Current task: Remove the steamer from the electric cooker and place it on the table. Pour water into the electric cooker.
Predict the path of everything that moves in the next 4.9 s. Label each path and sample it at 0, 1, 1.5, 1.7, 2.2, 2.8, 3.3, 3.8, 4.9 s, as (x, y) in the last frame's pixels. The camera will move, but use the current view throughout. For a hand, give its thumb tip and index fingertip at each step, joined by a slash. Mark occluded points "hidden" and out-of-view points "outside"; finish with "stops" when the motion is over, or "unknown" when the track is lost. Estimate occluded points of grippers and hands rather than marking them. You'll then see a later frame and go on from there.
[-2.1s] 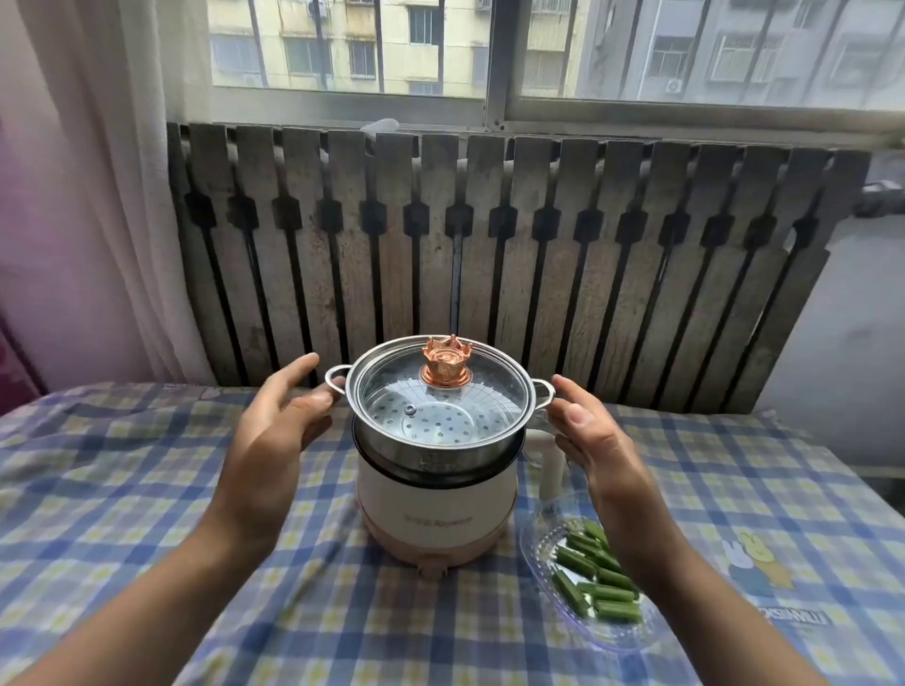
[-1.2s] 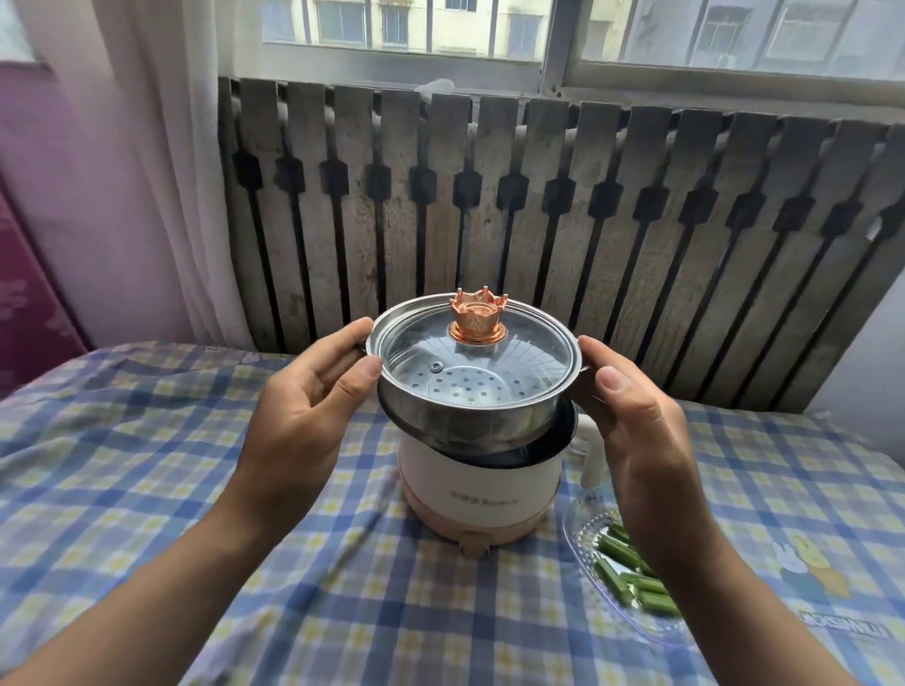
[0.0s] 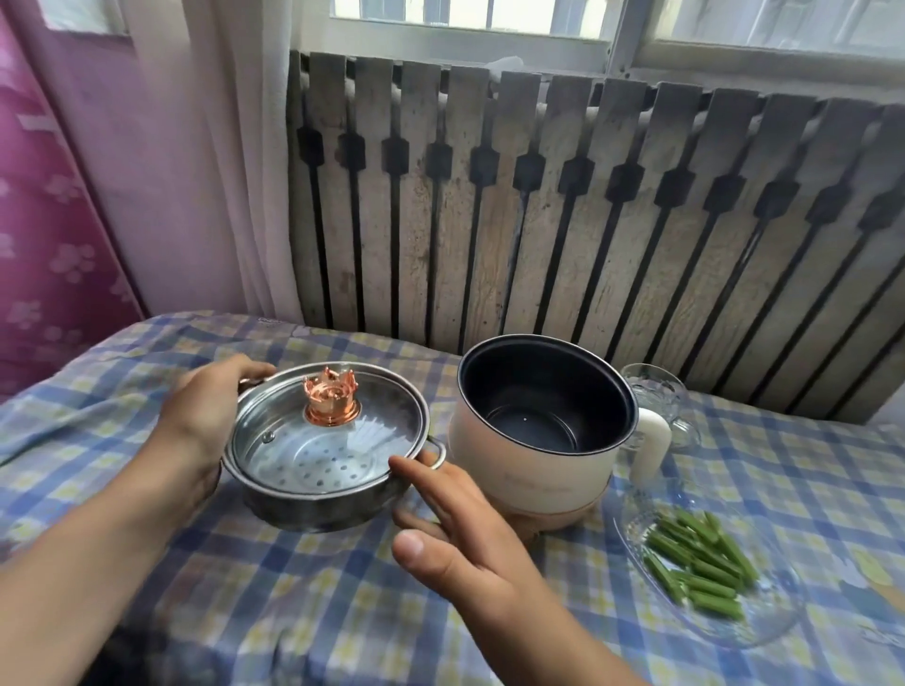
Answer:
stainless steel steamer basket: (327, 455) (329, 482) stops
glass lid with copper crown knob: (330, 424) (327, 463) stops
clear glass mug: (652, 403) (652, 403) (652, 403) (656, 396) (670, 378) (670, 347) (661, 347) (658, 349) (654, 354)
left hand: (261, 363)/(282, 373) (250, 348)/(268, 346) (304, 382)/(320, 368) (322, 397)/(329, 380) (309, 385)/(315, 362) (311, 384)/(321, 364) (315, 382)/(332, 365) (319, 384)/(337, 367) (322, 381)/(340, 368)
right hand: (389, 544)/(390, 454) (633, 386)/(604, 385) (691, 422)/(672, 441) (679, 409)/(684, 444) (697, 385)/(718, 420) (698, 357)/(691, 394) (688, 358)/(687, 398) stops

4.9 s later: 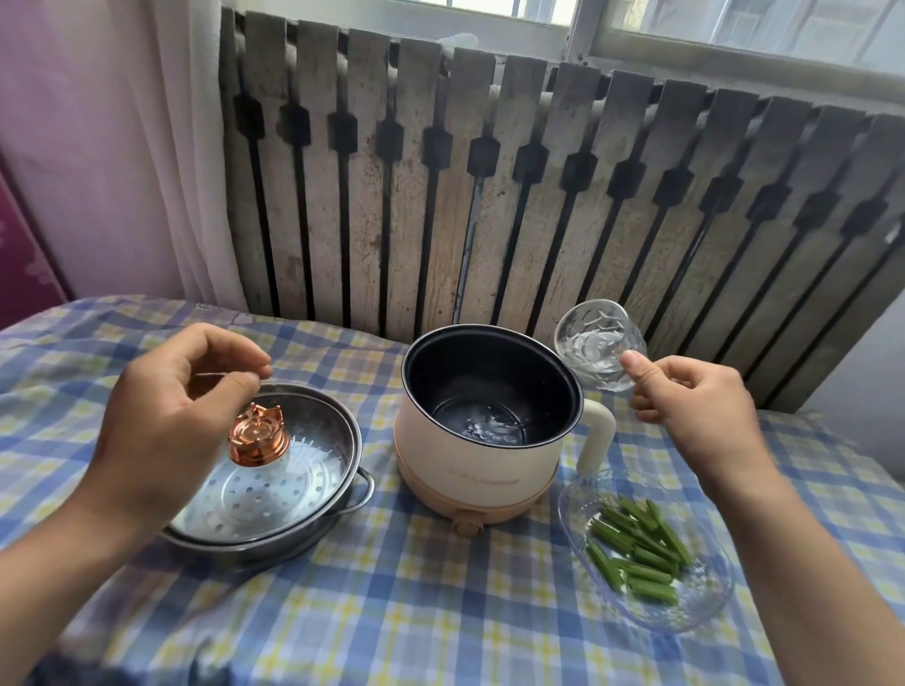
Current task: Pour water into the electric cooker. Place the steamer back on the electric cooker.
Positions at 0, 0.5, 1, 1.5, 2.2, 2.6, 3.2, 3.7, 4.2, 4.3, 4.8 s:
stainless steel steamer basket: (266, 481) (266, 481) (266, 481) (266, 481) (250, 473) (241, 432) (316, 366) (449, 323) (492, 351) (492, 354) (498, 373)
glass lid with copper crown knob: (263, 460) (263, 460) (263, 460) (263, 460) (254, 456) (246, 404) (322, 336) (457, 292) (501, 321) (501, 325) (506, 343)
clear glass mug: (600, 345) (598, 383) (617, 399) stops
left hand: (249, 372)/(269, 358) (245, 373)/(269, 356) (201, 360)/(215, 363) (167, 400)/(169, 427) (175, 392)/(184, 415) (150, 340)/(158, 361) (139, 278)/(161, 282) (311, 232)/(314, 232) (373, 276)/(378, 279) (376, 281)/(381, 284) (389, 306)/(390, 311)
right hand: (627, 350)/(629, 388) (630, 386)/(631, 420) (650, 419)/(643, 439) (643, 362)/(646, 356) (320, 571)/(333, 471) (336, 504)/(342, 426) (429, 381)/(441, 347) (569, 305)/(556, 301) (608, 319)/(586, 328) (605, 325)/(586, 334) (608, 341)/(588, 353)

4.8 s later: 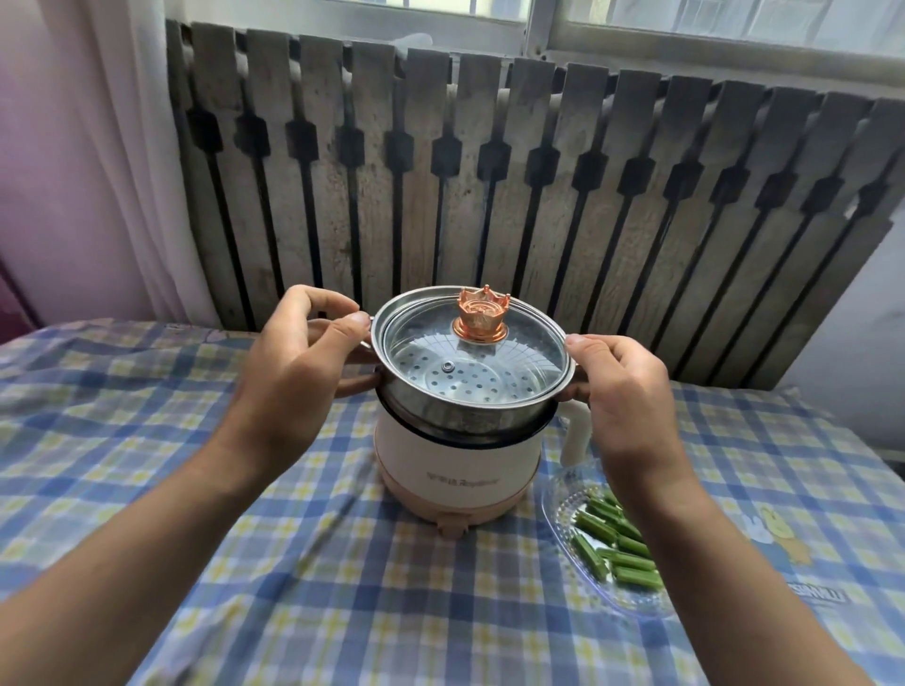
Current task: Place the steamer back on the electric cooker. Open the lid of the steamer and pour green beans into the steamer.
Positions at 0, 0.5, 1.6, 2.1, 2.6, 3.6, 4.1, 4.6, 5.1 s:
glass lid with copper crown knob: (475, 344) (477, 343) (478, 313) (316, 369) (193, 411) (239, 487) (247, 487) stops
clear plastic dish of green beans: (611, 545) (611, 545) (611, 545) (664, 533) (691, 465) (498, 341) (487, 357) (472, 364) (473, 371)
left hand: (354, 315)/(355, 319) (357, 307)/(355, 302) (505, 284)/(477, 239) unknown
right hand: (575, 335)/(559, 347) (630, 341)/(619, 349) (700, 504)/(677, 510) (706, 494)/(696, 499) (738, 425)/(707, 436) (560, 298)/(545, 319) (539, 313)/(521, 325) (532, 315)/(514, 318) (620, 354)/(618, 339)

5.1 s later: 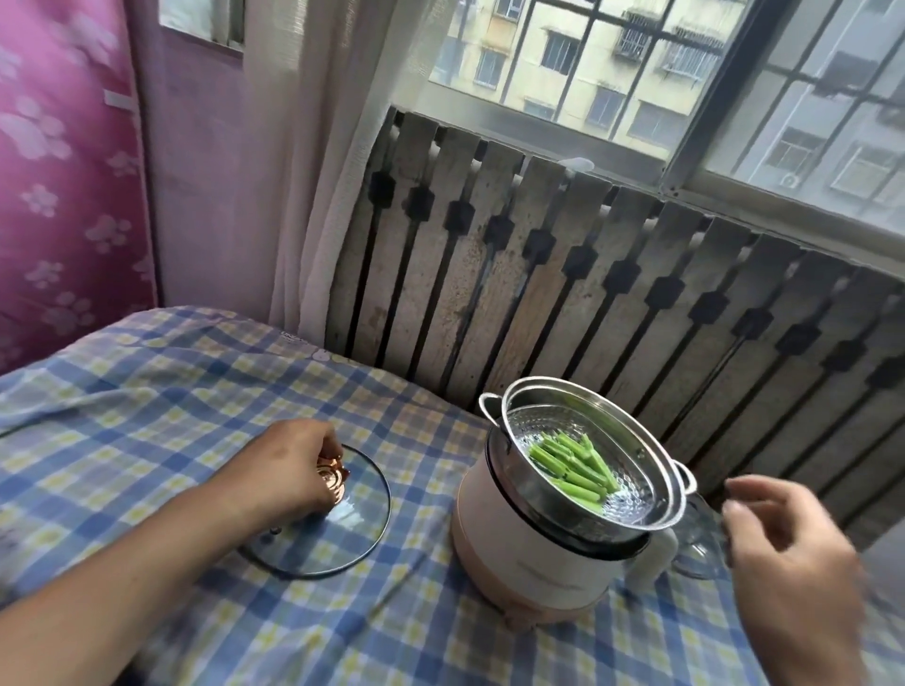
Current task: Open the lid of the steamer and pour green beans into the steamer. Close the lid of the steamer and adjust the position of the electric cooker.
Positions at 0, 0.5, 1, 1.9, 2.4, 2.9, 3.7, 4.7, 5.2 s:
glass lid with copper crown knob: (317, 509) (312, 493) (339, 414) (576, 426) (578, 444) stops
left hand: (331, 498)/(342, 451) (332, 489)/(347, 450) (391, 403)/(384, 355) (631, 413)/(614, 366) (627, 430)/(613, 383) (636, 444)/(615, 386) (346, 402)/(350, 385) (524, 625)/(497, 654) (535, 615)/(519, 666)
right hand: (732, 504)/(733, 488) (682, 540)/(682, 531) (670, 565)/(670, 539) (671, 556)/(675, 535) (674, 550)/(679, 536) (671, 555)/(679, 539) (730, 577)/(738, 558) (666, 550)/(658, 516) (668, 548)/(664, 512)

